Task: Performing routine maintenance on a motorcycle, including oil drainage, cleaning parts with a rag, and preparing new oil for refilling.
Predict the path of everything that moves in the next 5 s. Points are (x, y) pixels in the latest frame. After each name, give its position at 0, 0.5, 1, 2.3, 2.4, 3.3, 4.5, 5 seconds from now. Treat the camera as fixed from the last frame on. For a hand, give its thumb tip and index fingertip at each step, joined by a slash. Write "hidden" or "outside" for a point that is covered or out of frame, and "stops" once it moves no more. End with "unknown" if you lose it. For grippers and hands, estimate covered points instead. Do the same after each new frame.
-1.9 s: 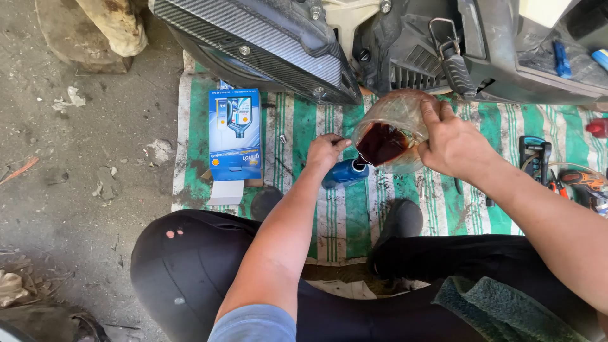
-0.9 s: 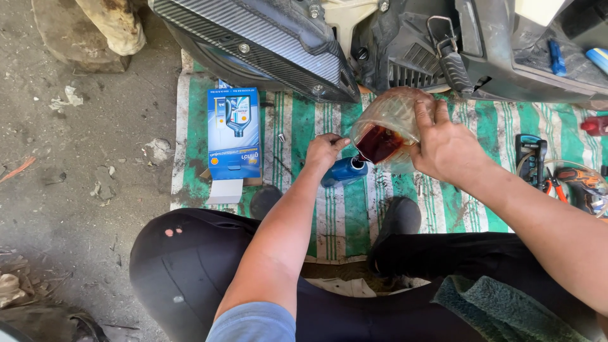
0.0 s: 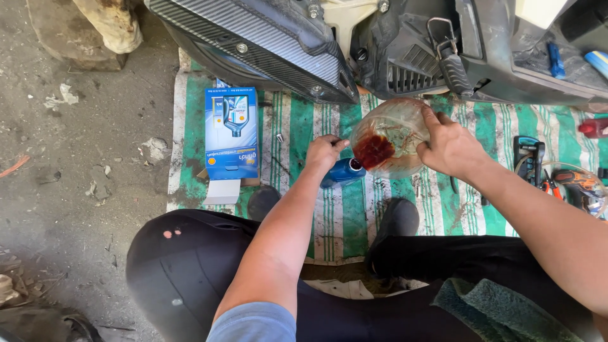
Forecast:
clear plastic container: (392, 136) (414, 135) (428, 126) (388, 128) stops
left hand: (348, 141)/(342, 144) (341, 134)/(335, 146) (371, 111)/(355, 118) (351, 145)/(346, 133) stops
right hand: (427, 145)/(425, 109) (455, 140)/(447, 124) (466, 133)/(462, 104) (420, 149)/(423, 104) (418, 150)/(422, 105) (408, 151)/(414, 108) (409, 152)/(416, 109) (403, 154)/(413, 112)

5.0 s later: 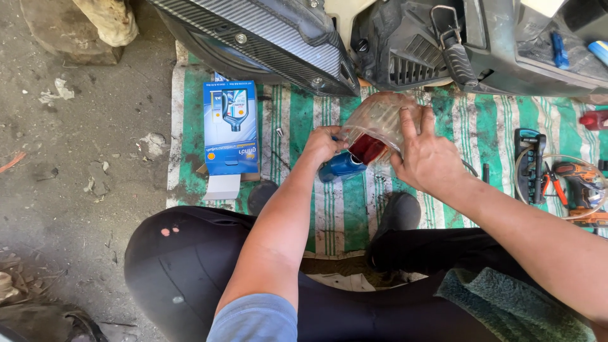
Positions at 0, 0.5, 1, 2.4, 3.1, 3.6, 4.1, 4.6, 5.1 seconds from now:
clear plastic container: (378, 127) (378, 128) (385, 129) (451, 130) (406, 145) stops
blue bottle cap: hidden hidden hidden (338, 144) (338, 147) (336, 141) (332, 142) (350, 158) (353, 164)
left hand: (346, 144)/(341, 132) (346, 143)/(341, 132) (351, 142)/(345, 132) (341, 160)/(342, 139) (337, 157)/(339, 141) (335, 151)/(337, 135) (331, 152)/(331, 136) (349, 168)/(350, 152) (349, 174)/(346, 159)
right hand: (397, 154)/(407, 111) (395, 156)/(405, 111) (411, 141)/(420, 104) (491, 137)/(488, 128) (424, 158)/(429, 162) (430, 139)/(428, 137) (351, 181)/(350, 150) (348, 180)/(347, 154) (349, 180)/(348, 156)

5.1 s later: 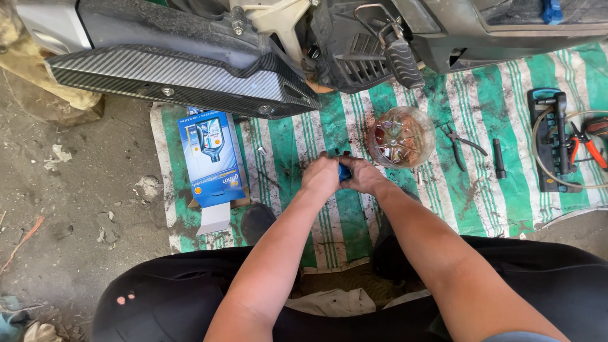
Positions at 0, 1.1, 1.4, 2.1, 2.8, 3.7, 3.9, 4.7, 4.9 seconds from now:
left hand: (338, 182)/(333, 166) (344, 172)/(326, 159) (342, 180)/(334, 169) (347, 177)/(344, 162) (334, 166)/(330, 166) (336, 161)/(333, 166) (336, 155)/(333, 161) (338, 165)/(335, 165) (337, 164)/(335, 163)

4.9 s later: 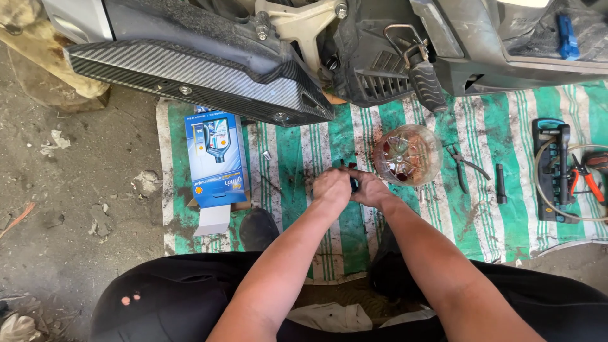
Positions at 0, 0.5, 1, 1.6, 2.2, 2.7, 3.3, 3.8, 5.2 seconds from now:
clear plastic container: (407, 156) (407, 156) (407, 156) (407, 156) (407, 156) (403, 161) (386, 148) (393, 151) (401, 146)
blue oil bottle: (353, 184) (352, 184) (350, 185) (345, 188) (341, 191) (330, 194) stops
left hand: (342, 178)/(339, 177) (341, 180)/(339, 179) (338, 181)/(335, 177) (334, 187)/(332, 183) (340, 201)/(330, 184) (333, 188)/(320, 172) (329, 179)/(321, 172) (313, 188)/(317, 169) (325, 205)/(318, 180)
right hand: (345, 198)/(344, 180) (346, 199)/(343, 182) (346, 198)/(339, 178) (339, 201)/(335, 183) (352, 149)/(336, 122) (431, 159)/(450, 164) (423, 158)/(422, 147) (420, 168)/(424, 161) (358, 219)/(348, 209)

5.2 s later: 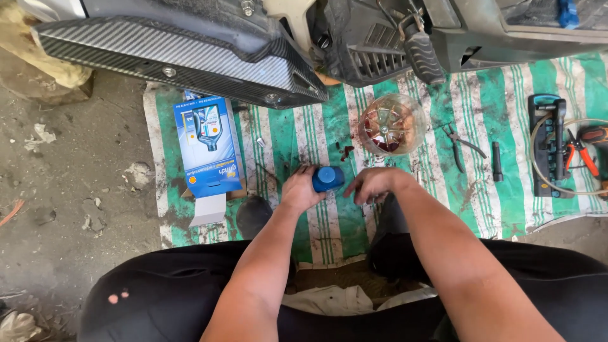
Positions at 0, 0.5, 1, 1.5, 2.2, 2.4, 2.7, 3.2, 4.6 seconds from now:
blue bottle cap: (326, 175) (334, 173) (329, 160) (327, 154) stops
left hand: (324, 194)/(316, 169) (325, 194)/(314, 169) (325, 187)/(311, 163) (324, 181)/(311, 157) (324, 180)/(311, 156) (325, 180)/(311, 157) (324, 180)/(311, 156) (326, 181)/(313, 156) (321, 177)/(314, 153)
right hand: (358, 207)/(348, 196) (354, 212)/(335, 192) (347, 221)/(333, 188) (345, 213)/(331, 180) (347, 210)/(333, 175) (351, 209)/(339, 174) (368, 206)/(363, 165) (400, 178)/(415, 150) (342, 211)/(327, 178)

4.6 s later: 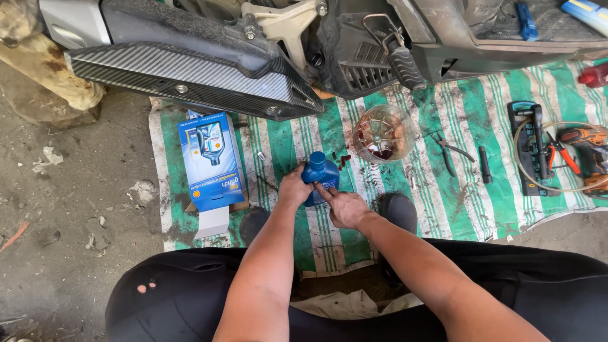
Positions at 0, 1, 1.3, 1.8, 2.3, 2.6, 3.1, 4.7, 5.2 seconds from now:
blue oil bottle: (320, 180) (319, 179) (319, 182) (323, 193) (325, 199) (329, 209) stops
blue bottle cap: (317, 159) (316, 157) (318, 161) (321, 190) (322, 197) (336, 208) stops
left hand: (312, 184)/(303, 163) (314, 183)/(303, 164) (316, 189)/(306, 167) (317, 210)/(311, 186) (317, 215)/(315, 184) (317, 224)/(317, 186) (275, 216)/(265, 205) unknown
right hand: (335, 210)/(317, 181) (334, 208)/(321, 178) (347, 204)/(337, 173) (350, 196)/(353, 189) (345, 193)/(348, 188) (337, 185)/(341, 177) (327, 194)/(326, 171) (351, 179)/(356, 172) (388, 156)/(384, 178)

